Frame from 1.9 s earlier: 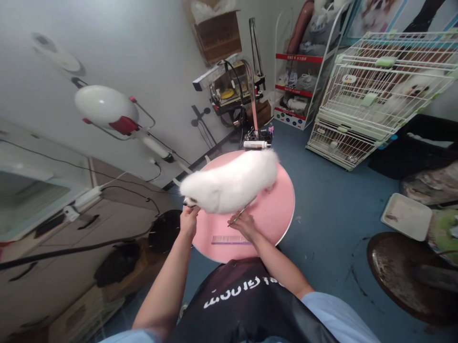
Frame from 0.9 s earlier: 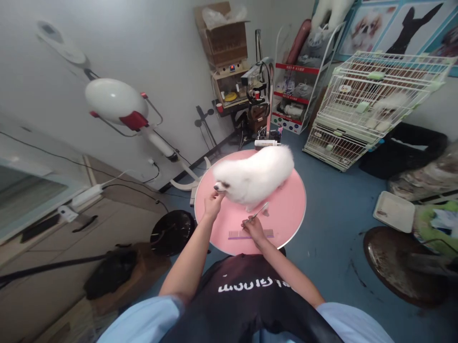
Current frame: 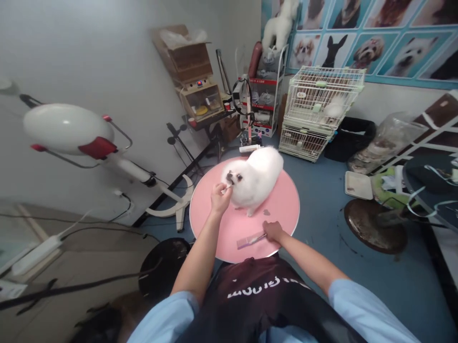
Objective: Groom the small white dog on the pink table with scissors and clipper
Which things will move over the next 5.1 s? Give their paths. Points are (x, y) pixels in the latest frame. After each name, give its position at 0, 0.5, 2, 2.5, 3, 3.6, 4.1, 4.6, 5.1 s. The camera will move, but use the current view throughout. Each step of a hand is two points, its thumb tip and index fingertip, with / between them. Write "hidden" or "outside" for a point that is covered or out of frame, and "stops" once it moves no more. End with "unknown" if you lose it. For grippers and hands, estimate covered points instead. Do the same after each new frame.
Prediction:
small fluffy white dog: (254, 178) (254, 178) (252, 178) (252, 180) (255, 180) (259, 181) (260, 182) (261, 177) (263, 175)
silver grooming scissors: (262, 236) (264, 259) (270, 215) (263, 224) (261, 232) (262, 235) (263, 240) (261, 237) (266, 209)
purple grooming comb: (252, 240) (264, 228) (258, 187) (274, 200) (270, 213) (268, 218) (270, 225) (256, 233) (248, 237)
right hand: (268, 236)/(264, 232) (266, 247)/(265, 240) (264, 201)/(260, 208) (263, 210)/(259, 213) (247, 210)/(245, 212) (246, 213)/(246, 216) (251, 221)/(252, 225) (250, 235)/(253, 241) (259, 217)/(264, 212)

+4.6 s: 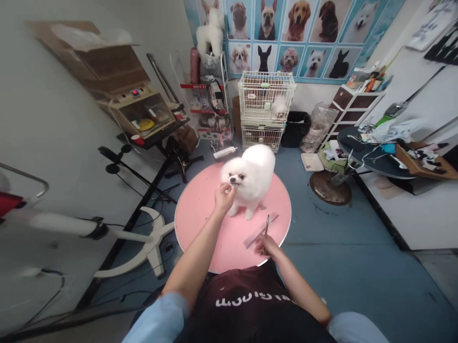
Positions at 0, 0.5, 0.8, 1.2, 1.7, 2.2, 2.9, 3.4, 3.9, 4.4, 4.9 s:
silver grooming scissors: (266, 232) (261, 204) (260, 204) (259, 206) (257, 203) (257, 200) (261, 195) (260, 196) (258, 202) stops
purple grooming comb: (260, 231) (255, 239) stops
right hand: (256, 235)/(260, 239) (258, 214)/(260, 208) (258, 213)/(261, 208) (257, 213)/(259, 208) (254, 214)/(255, 209) (253, 212)/(253, 207) (256, 210)/(258, 206) (255, 211)/(257, 206) stops

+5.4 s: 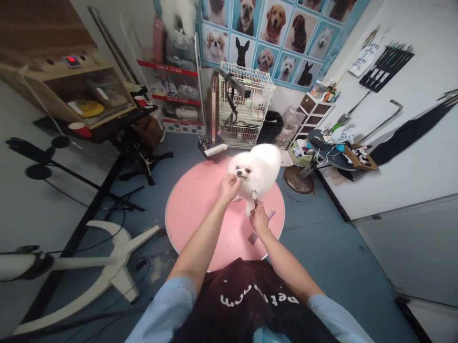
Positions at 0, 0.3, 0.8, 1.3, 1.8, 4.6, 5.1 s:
small fluffy white dog: (255, 171) (255, 171) (255, 171) (254, 172) (234, 201) stops
silver grooming scissors: (255, 200) (257, 199) (258, 198) (264, 193) (266, 222) outside outside
purple grooming comb: (255, 234) (255, 234) (255, 234) (255, 234) (261, 229) outside outside
left hand: (238, 180)/(235, 184) (238, 180)/(235, 184) (239, 180)/(235, 184) (238, 179)/(236, 183) (258, 222)/(247, 225) outside outside
right hand: (255, 210)/(256, 204) (255, 209)/(256, 203) (255, 209)/(255, 204) (258, 206)/(258, 201) (262, 236)/(268, 228) outside outside

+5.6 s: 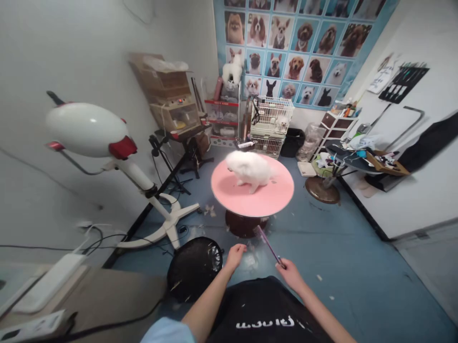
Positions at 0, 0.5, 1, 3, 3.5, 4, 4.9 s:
silver grooming scissors: hidden hidden hidden (269, 181) (266, 178) (267, 164) (258, 144)
purple grooming comb: (270, 246) (269, 214) (264, 181) (274, 170) (254, 195) stops
left hand: (246, 245)/(245, 249) (241, 194)/(241, 194) (252, 175)/(252, 175) (248, 169)/(246, 169) (247, 168)/(244, 168) (248, 168)/(246, 169) (249, 171)/(249, 176)
right hand: (273, 263)/(282, 271) (271, 226)/(276, 234) (275, 188)/(272, 188) (266, 183)/(267, 182) (257, 186)/(262, 186) (266, 173)/(266, 170) (267, 144)/(267, 141)

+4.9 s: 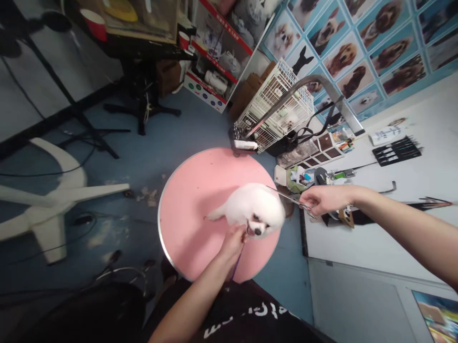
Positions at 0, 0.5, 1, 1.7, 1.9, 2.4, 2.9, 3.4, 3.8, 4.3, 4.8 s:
silver grooming scissors: (291, 198) (285, 193) (281, 191) (282, 192) (277, 190) (270, 185) (273, 185) (277, 185) (269, 177) (295, 194) (296, 198)
left hand: (249, 224)/(245, 229) (257, 225)/(252, 233) (257, 229)/(255, 236) (255, 227)/(255, 233) (257, 225)/(256, 231) (257, 224)/(256, 228) (260, 217)/(255, 222) (261, 217)/(256, 222) (259, 217)/(254, 222) (251, 214)/(249, 215) (250, 212)/(248, 213)
right hand: (313, 219)/(314, 210) (309, 209)/(312, 200) (307, 207)/(308, 198) (307, 206)/(309, 198) (303, 200)/(305, 193) (294, 191)/(294, 187) unknown

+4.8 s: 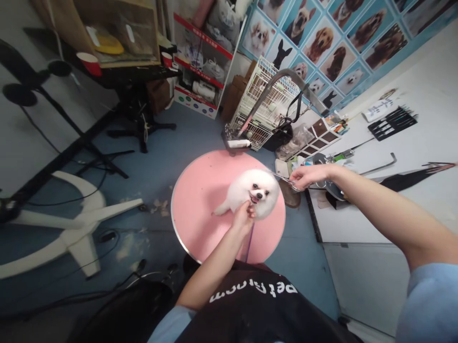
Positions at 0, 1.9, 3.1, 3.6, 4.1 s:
silver grooming scissors: (288, 180) (272, 208) (273, 202) (278, 198) (280, 199)
right hand: (297, 194)/(296, 188) (262, 224)/(267, 217) (265, 219)/(269, 211) (275, 215)/(276, 206) (281, 215)/(279, 205)

